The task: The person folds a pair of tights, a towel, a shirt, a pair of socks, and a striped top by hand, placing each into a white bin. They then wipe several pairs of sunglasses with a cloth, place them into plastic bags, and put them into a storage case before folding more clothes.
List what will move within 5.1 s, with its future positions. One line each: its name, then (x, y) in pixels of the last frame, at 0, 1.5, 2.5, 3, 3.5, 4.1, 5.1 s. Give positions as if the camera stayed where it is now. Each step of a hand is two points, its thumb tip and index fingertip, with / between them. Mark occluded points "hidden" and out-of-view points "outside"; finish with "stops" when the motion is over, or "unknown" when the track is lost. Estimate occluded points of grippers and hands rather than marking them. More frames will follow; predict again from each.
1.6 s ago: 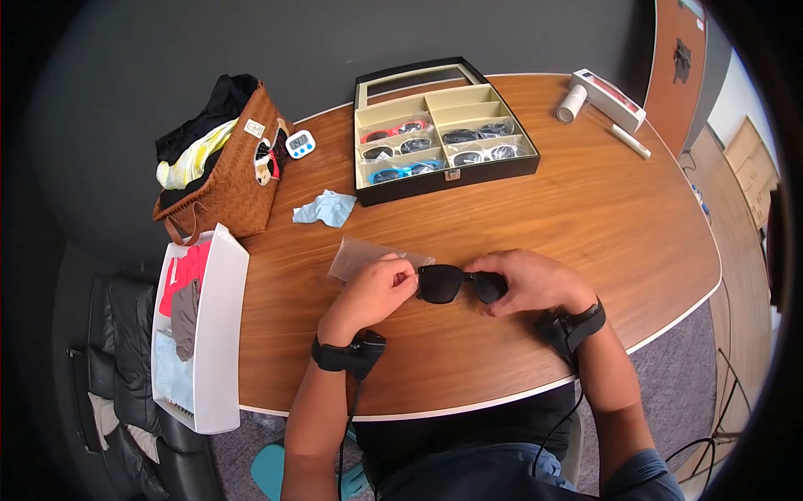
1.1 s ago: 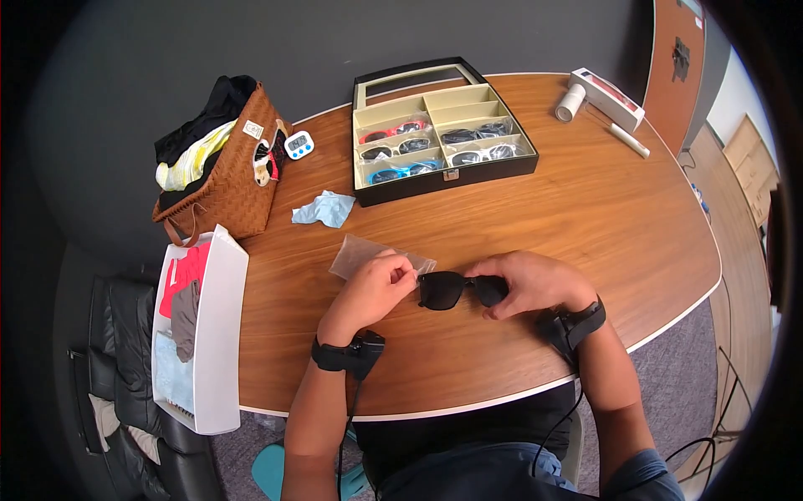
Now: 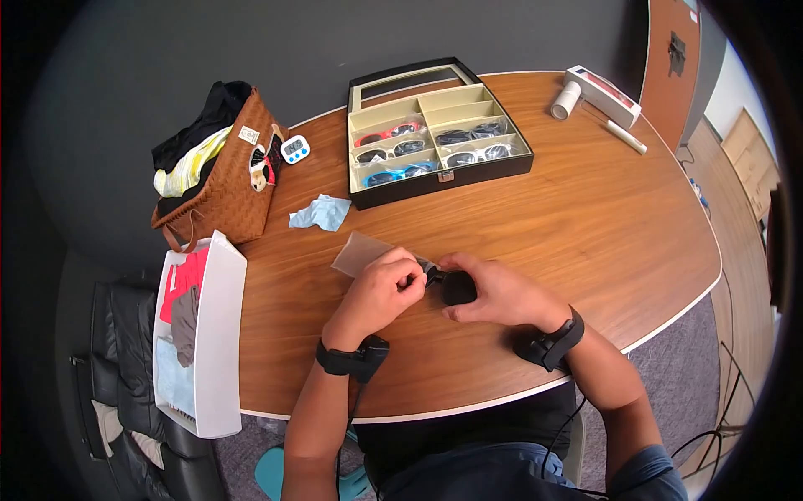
black square sunglasses: (437, 278) (414, 290) (420, 280) (336, 240) (382, 291) (437, 218) (455, 101)
clear plastic bag: (376, 259) (392, 239) (371, 269) (336, 250) (378, 290) (435, 222) (456, 103)
left hand: (421, 279)/(414, 279) (415, 263)/(413, 264) (423, 272)/(420, 271) (336, 240)/(340, 240) (469, 306)/(463, 303) (410, 256)/(414, 276) (385, 238)/(396, 241)
right hand: (450, 313)/(447, 265) (452, 334)/(433, 289) (454, 276)/(445, 259) (450, 273)/(446, 239) (458, 252)/(435, 259) (485, 218)/(479, 213) (485, 93)/(480, 92)

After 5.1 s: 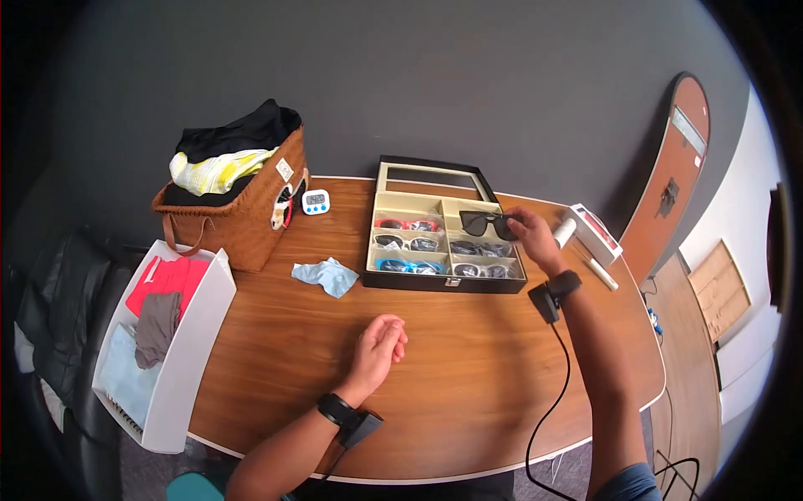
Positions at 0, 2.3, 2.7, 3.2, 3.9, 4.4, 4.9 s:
left hand: (397, 322)/(404, 328) (397, 323)/(405, 329) (399, 324)/(406, 331) (400, 325)/(406, 331) (538, 443)/(541, 434) (534, 458)/(537, 451) (425, 351)/(424, 365)
right hand: (509, 222)/(505, 218) (652, 376)/outside (682, 287)/(688, 266) (665, 302)/(608, 291) (628, 248)/(615, 250) (554, 335)/(522, 346) (664, 371)/(561, 462)

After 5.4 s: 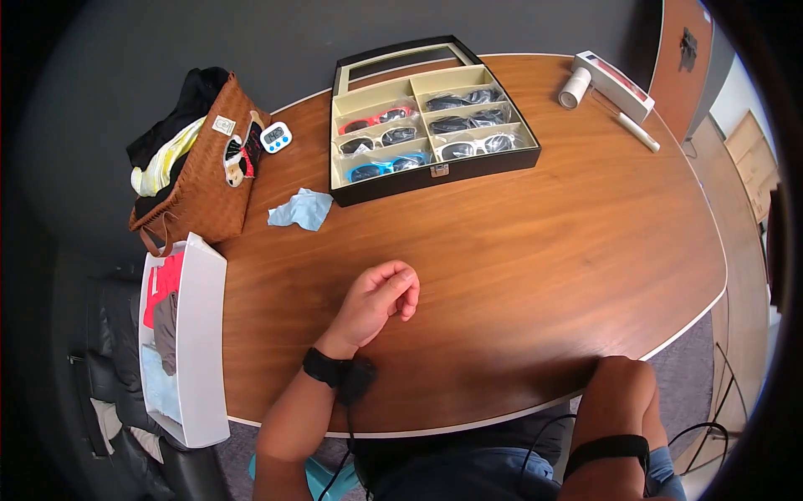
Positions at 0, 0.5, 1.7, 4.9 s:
right hand: (694, 423)/outside (708, 431)/outside outside outside

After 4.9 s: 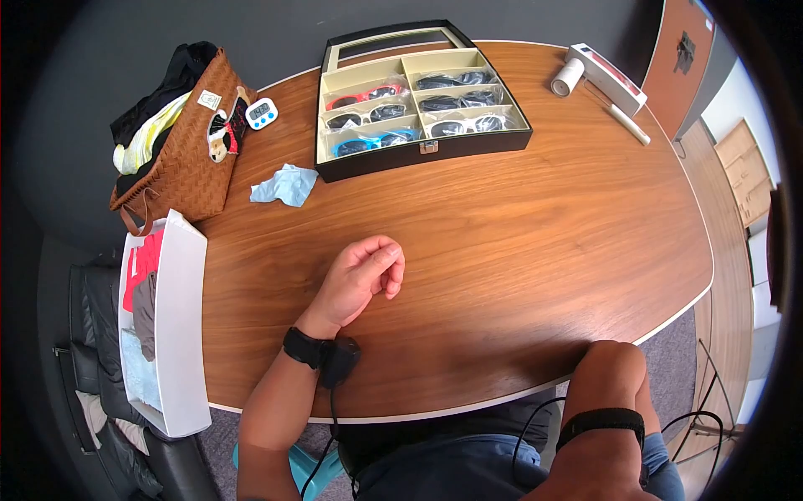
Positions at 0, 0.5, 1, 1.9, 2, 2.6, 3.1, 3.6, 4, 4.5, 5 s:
white-framed sunglasses: (468, 125) (468, 125) (468, 125) (465, 99) (467, 94) (425, 235) (401, 231) (408, 242) (474, 194) (540, 125) (540, 125)
clear plastic bag: (470, 125) (470, 125) (470, 125) (468, 95) (469, 89) (424, 232) (412, 229) (416, 240) (365, 211) (411, 248) (439, 251)
left hand: (394, 246)/(397, 263) (390, 244)/(395, 261) (390, 244)/(395, 262) (388, 243)/(396, 255) (385, 239)/(397, 239) (360, 229)/(385, 215) (343, 216)/(351, 210) (344, 217)/(358, 212) (296, 210)/(305, 204) (341, 217)/(352, 215) (369, 231)/(376, 222)

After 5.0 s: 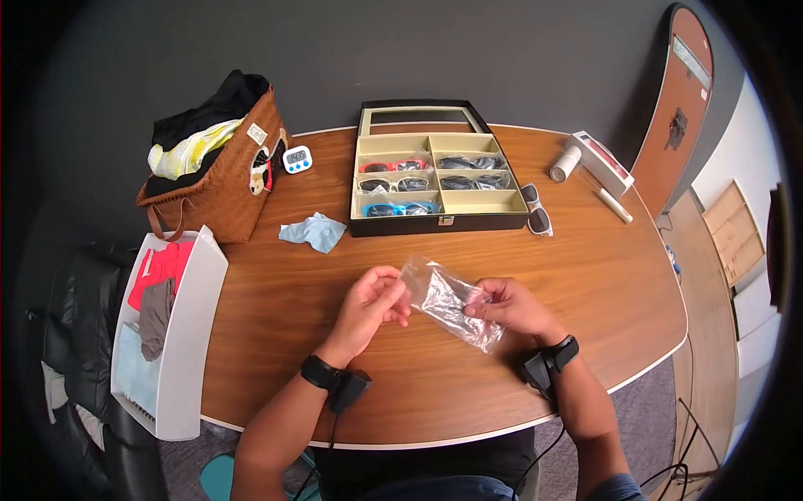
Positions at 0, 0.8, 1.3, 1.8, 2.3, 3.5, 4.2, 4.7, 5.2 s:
clear plastic bag: (449, 304) (432, 297) (431, 292) (583, 182) (585, 208) (601, 228) stops
dark rounded sunglasses: (473, 182) (473, 182) (473, 182) (473, 182) (473, 182) (473, 182) (471, 173) (417, 292) (422, 289)
clear plastic bag: (476, 182) (476, 182) (476, 182) (476, 182) (476, 182) (476, 182) (473, 173) (420, 293) (433, 288)
left hand: (397, 282)/(402, 275) (378, 268)/(387, 274) (374, 266)/(385, 274) (373, 267)/(387, 278) (378, 268)/(390, 282) (380, 268)/(392, 286) (380, 269)/(391, 285) (397, 283)/(402, 276) (389, 274)/(395, 272)
right hand: (468, 315)/(465, 313) (478, 299)/(476, 259) (474, 295)/(464, 278) (605, 218)/(602, 210) (584, 215)/(588, 211) (491, 169)/(491, 166) (476, 170)/(474, 166) (445, 284)/(440, 268) (477, 289)/(474, 285)

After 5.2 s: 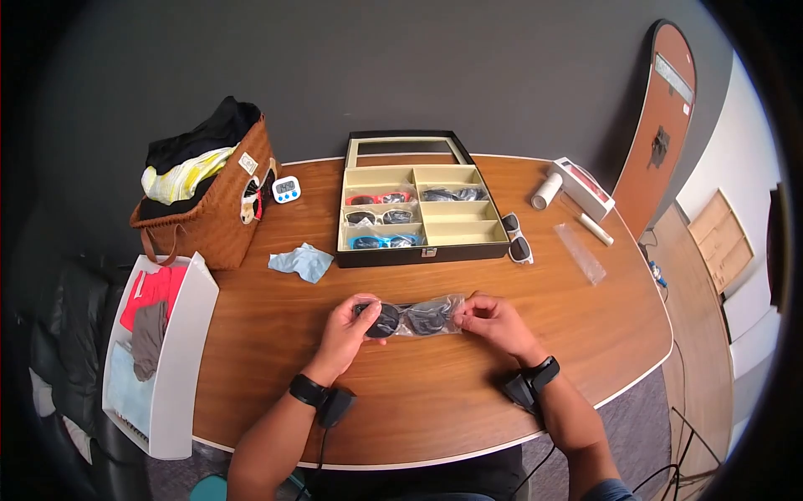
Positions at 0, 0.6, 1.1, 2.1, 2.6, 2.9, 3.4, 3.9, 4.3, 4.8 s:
dark rounded sunglasses: (406, 318) (404, 313) (411, 329) (529, 230) stops
clear plastic bag: (417, 317) (414, 311) (418, 325) (416, 333) (417, 336) (420, 334) (413, 317) (461, 269) (581, 252) (579, 251)
left hand: (374, 305)/(380, 302) (369, 301)/(374, 305) (375, 305)/(386, 309) (369, 302)/(380, 307) (374, 304)/(381, 307) (374, 305)/(380, 312) (360, 296)/(368, 304) (352, 292)/(360, 288) (357, 294)/(366, 298) (360, 296)/(370, 305)
right hand: (459, 318)/(456, 314) (465, 310)/(453, 300) (455, 322)/(446, 316) (549, 252)/(559, 239) (443, 345)/(444, 342) (451, 329)/(450, 332) (456, 317)/(450, 284) (512, 286)/(504, 270) (599, 261)/(603, 252) (590, 263)/(598, 259)

